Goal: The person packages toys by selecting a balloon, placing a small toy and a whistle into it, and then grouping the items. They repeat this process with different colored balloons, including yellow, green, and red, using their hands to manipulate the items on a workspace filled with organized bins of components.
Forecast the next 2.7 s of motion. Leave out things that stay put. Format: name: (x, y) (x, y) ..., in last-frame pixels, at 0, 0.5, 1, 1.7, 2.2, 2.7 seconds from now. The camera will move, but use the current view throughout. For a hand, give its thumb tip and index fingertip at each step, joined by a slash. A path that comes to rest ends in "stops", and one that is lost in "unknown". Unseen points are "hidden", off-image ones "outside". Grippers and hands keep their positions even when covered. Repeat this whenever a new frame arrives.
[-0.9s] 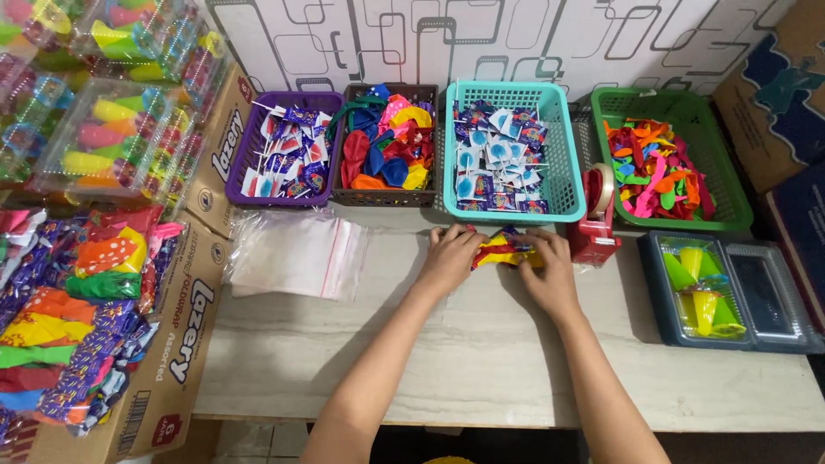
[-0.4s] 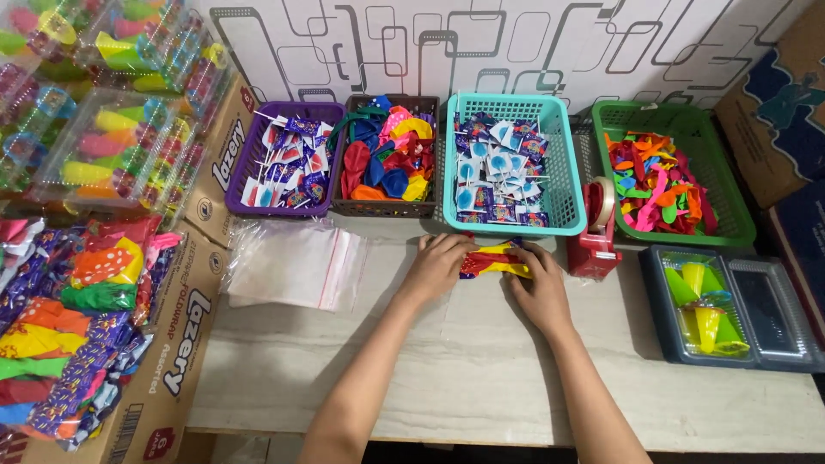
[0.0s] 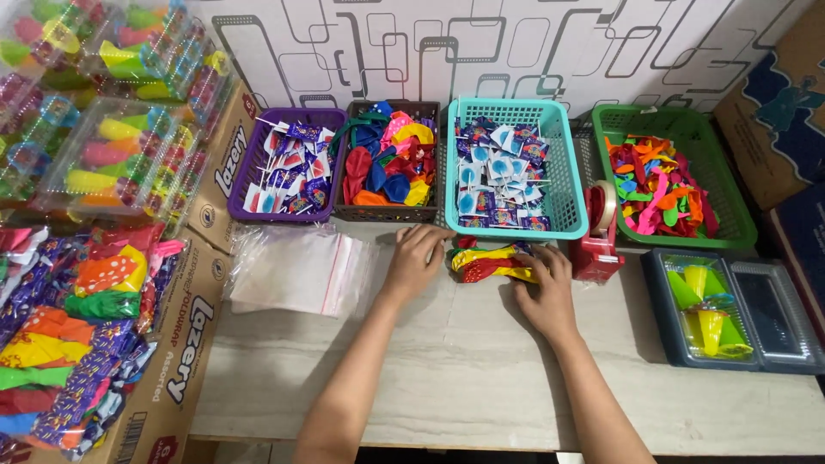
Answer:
lollipop in purple wrapper: hidden hidden hidden (481, 144) (455, 208) (404, 252)
left hand: (439, 240)/(455, 235) (467, 191)/(477, 174) (489, 167)/(502, 152) (486, 143)/(489, 127) (442, 207)/(446, 202) (393, 251)/(385, 241)
right hand: (518, 284)/(517, 256) (551, 219)/(548, 207) (508, 187)/(518, 189) (514, 177)/(515, 178) (477, 206)/(482, 209) (415, 259)/(418, 244)

